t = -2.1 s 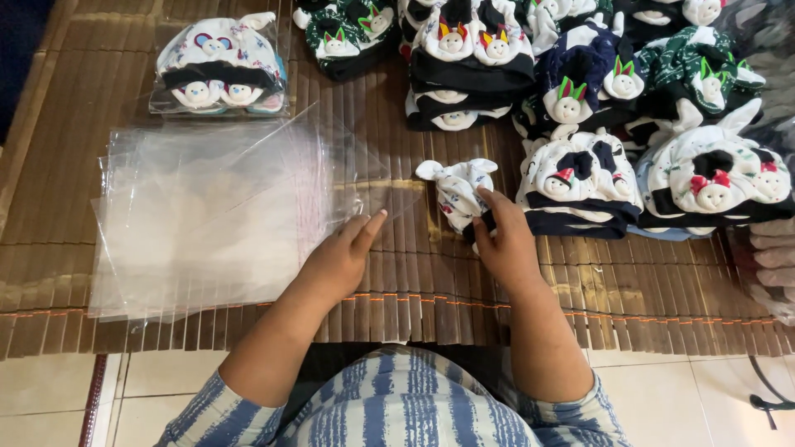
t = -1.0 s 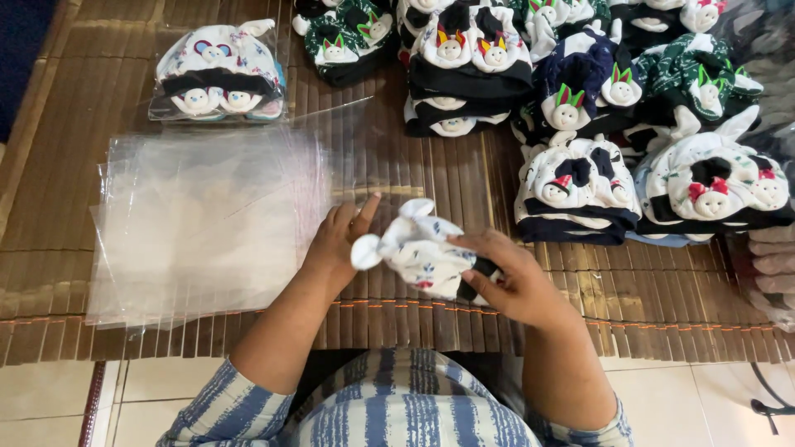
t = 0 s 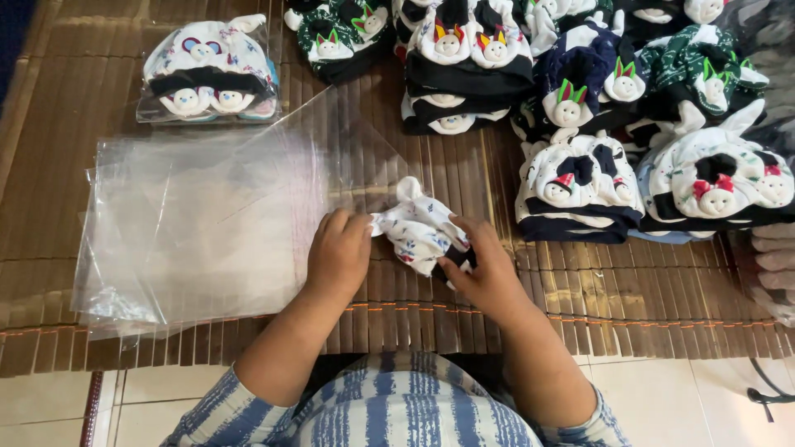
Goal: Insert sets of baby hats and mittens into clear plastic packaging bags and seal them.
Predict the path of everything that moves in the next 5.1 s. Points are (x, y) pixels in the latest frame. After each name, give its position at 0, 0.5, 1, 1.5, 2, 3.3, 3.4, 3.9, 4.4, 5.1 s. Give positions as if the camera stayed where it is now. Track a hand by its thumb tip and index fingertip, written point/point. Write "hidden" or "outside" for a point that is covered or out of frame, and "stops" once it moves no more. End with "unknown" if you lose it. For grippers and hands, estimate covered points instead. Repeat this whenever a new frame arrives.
white floral baby hat and mitten set: (425, 233) (412, 237) (402, 219) (391, 211) (397, 205) (385, 174) (384, 174) (375, 169) (384, 181) (387, 181)
clear plastic bag: (342, 168) (359, 169) (382, 182) (385, 189) (389, 189) (394, 193) (393, 193) (378, 187) (385, 201) (388, 204)
left hand: (367, 231)/(369, 218) (386, 231)/(398, 201) (418, 237)/(425, 207) (419, 242)/(427, 211) (430, 257)/(436, 230) (380, 274)/(378, 252) (372, 272)/(377, 251) (347, 265)/(347, 249) (342, 251)/(329, 271) (325, 221)/(313, 202)
right hand: (444, 261)/(451, 218) (419, 269)/(437, 235) (420, 250)/(440, 230) (405, 237)/(398, 209) (403, 270)/(403, 250) (476, 210)/(472, 216) (460, 208)/(465, 205) (442, 223)/(444, 225) (449, 246)/(454, 244) (445, 216)/(447, 218)

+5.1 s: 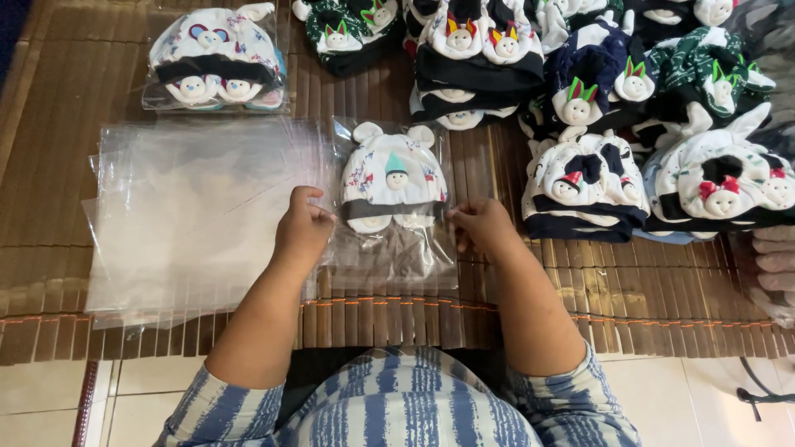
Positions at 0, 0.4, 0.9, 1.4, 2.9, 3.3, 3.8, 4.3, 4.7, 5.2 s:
white floral baby hat and mitten set: (394, 179) (392, 180) (393, 177) (418, 177) (419, 197) stops
clear plastic bag: (394, 202) (393, 204) (393, 198) (418, 181) (419, 197) stops
left hand: (330, 218)/(318, 198) (333, 227)/(319, 205) (334, 225)/(320, 191) (342, 226)/(347, 201) (431, 184)/(422, 151) (429, 180)/(419, 151) (427, 181)/(419, 156) (430, 173)/(418, 150) (429, 173)/(418, 146) (427, 178)/(417, 146)
right hand: (451, 216)/(453, 217) (449, 229)/(451, 224) (452, 221)/(454, 219) (487, 223)/(492, 217) (426, 191)/(428, 158) (424, 188)/(426, 158) (425, 187)/(425, 157) (424, 180)/(424, 155) (427, 179)/(425, 152) (427, 186)/(424, 154)

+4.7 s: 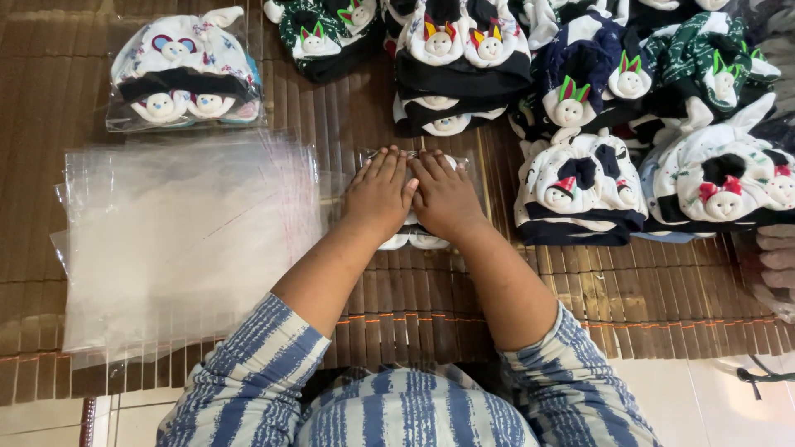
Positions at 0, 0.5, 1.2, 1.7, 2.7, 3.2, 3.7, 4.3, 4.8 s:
white floral baby hat and mitten set: (411, 201) (409, 203) (407, 221) (406, 224) (406, 232) (407, 230) (409, 229) (412, 227) (386, 210)
clear plastic bag: (411, 201) (411, 203) (407, 221) (406, 224) (406, 232) (408, 230) (412, 229) (414, 227) (386, 210)
left hand: (416, 183)/(404, 155) (415, 188)/(403, 156) (413, 215)/(402, 179) (412, 221)/(400, 182) (400, 221)/(394, 187) (405, 236)/(397, 197) (361, 249)/(331, 237) (369, 225)/(357, 227) (343, 215)/(330, 191)
right hand: (414, 189)/(411, 161) (415, 196)/(410, 163) (411, 218)/(415, 181) (409, 224)/(414, 183) (408, 234)/(412, 194) (406, 240)/(404, 204) (402, 283)/(400, 234) (422, 284)/(409, 248) (413, 295)/(407, 255)

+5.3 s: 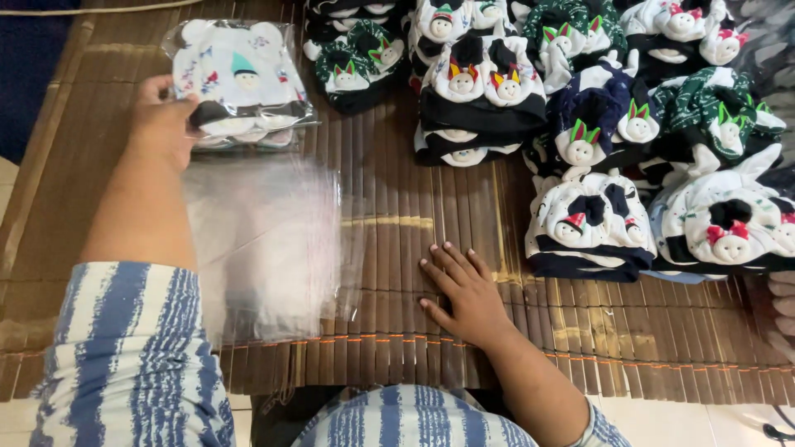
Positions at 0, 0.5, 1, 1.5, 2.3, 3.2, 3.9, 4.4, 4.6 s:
white floral baby hat and mitten set: (241, 79) (235, 84) (218, 91) stops
clear plastic bag: (241, 79) (235, 84) (218, 91) stops
green and white baby hat: (360, 75) (360, 75) (360, 75) (359, 69) (374, 180) (410, 241) (405, 246) stops
green baby mitten with bunny face: (342, 68) (342, 68) (342, 68) (339, 64) (357, 180) (389, 236) (330, 209) (339, 224) (336, 221)
green baby mitten with bunny face: (379, 46) (379, 46) (379, 46) (379, 46) (386, 164) (431, 229) (476, 219) (474, 224) (472, 224)
left hand: (196, 99)/(179, 79) (237, 76)/(211, 45) (279, 82)/(273, 47) (346, 100)/(353, 72) (360, 208)/(367, 197) (391, 267)/(386, 246) (338, 232)/(322, 204) (346, 260)/(348, 237) (341, 257)/(343, 232)
right hand: (423, 301)/(422, 262) (425, 296)/(424, 257) (424, 296)/(423, 256) (424, 294)/(424, 256) (425, 298)/(428, 263) (442, 271)/(440, 236) (489, 231)/(491, 224) (474, 259)/(473, 231) (471, 254)/(471, 231)

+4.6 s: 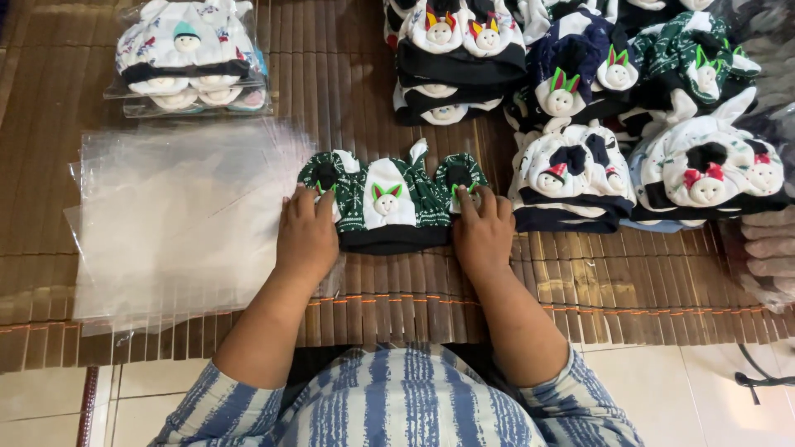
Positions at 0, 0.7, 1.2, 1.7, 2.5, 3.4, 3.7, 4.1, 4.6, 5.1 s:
green and white baby hat: (393, 206) (395, 202) (400, 199) (398, 191) (401, 190) (400, 197) stops
green baby mitten with bunny face: (322, 183) (321, 188) (321, 188) (321, 188) (321, 188) (323, 186) (327, 186) (329, 187) (302, 175) (397, 214)
green baby mitten with bunny face: (461, 181) (461, 184) (480, 175) (402, 232) (431, 225) (431, 233) stops
left hand: (329, 220)/(329, 194) (392, 229)/(406, 204) (399, 203)/(402, 193) (395, 184)/(397, 176) (400, 211)/(403, 208) (347, 199)/(351, 175) (322, 185)/(302, 166) (330, 178)/(313, 157) (274, 159)/(271, 144) (383, 199)/(380, 182)
right hand: (461, 213)/(460, 189) (459, 213)/(463, 195) (476, 203)/(484, 179) (402, 259)/(384, 246) (431, 235)/(425, 218) (429, 230)/(427, 210) (429, 230)/(427, 210) (428, 231)/(427, 210) (430, 231)/(428, 210) (416, 242)/(399, 220)

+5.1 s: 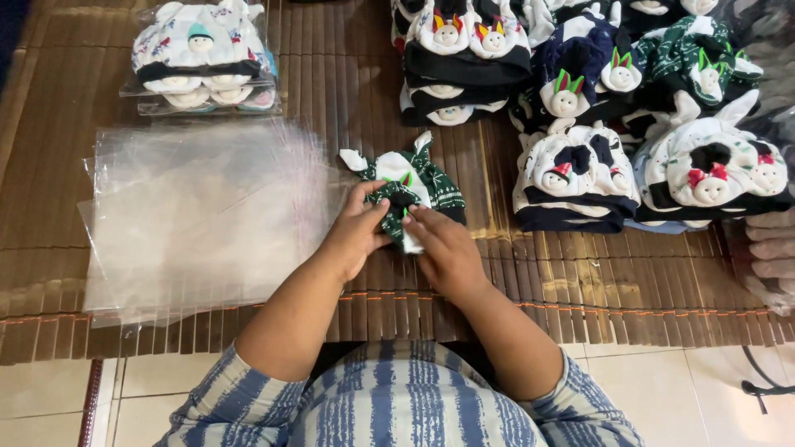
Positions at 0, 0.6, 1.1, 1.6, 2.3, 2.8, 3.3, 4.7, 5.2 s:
green baby mitten with bunny face: (400, 215) (454, 198) (397, 224) (392, 227) (392, 230) (390, 237) stops
left hand: (386, 199)/(383, 183) (387, 217)/(384, 215) (380, 191)/(379, 188) (375, 208)/(376, 212) (369, 225)/(378, 223) (368, 232)/(369, 227) (366, 230)/(359, 214) (367, 223)/(371, 231) (358, 222)/(360, 223)
right hand: (418, 242)/(401, 221) (460, 218)/(463, 206) (393, 249)/(380, 228) (388, 252)/(383, 230) (396, 254)/(385, 237) (461, 229)/(455, 212) (454, 224)/(452, 216) (460, 230)/(451, 218) (462, 218)/(456, 206)

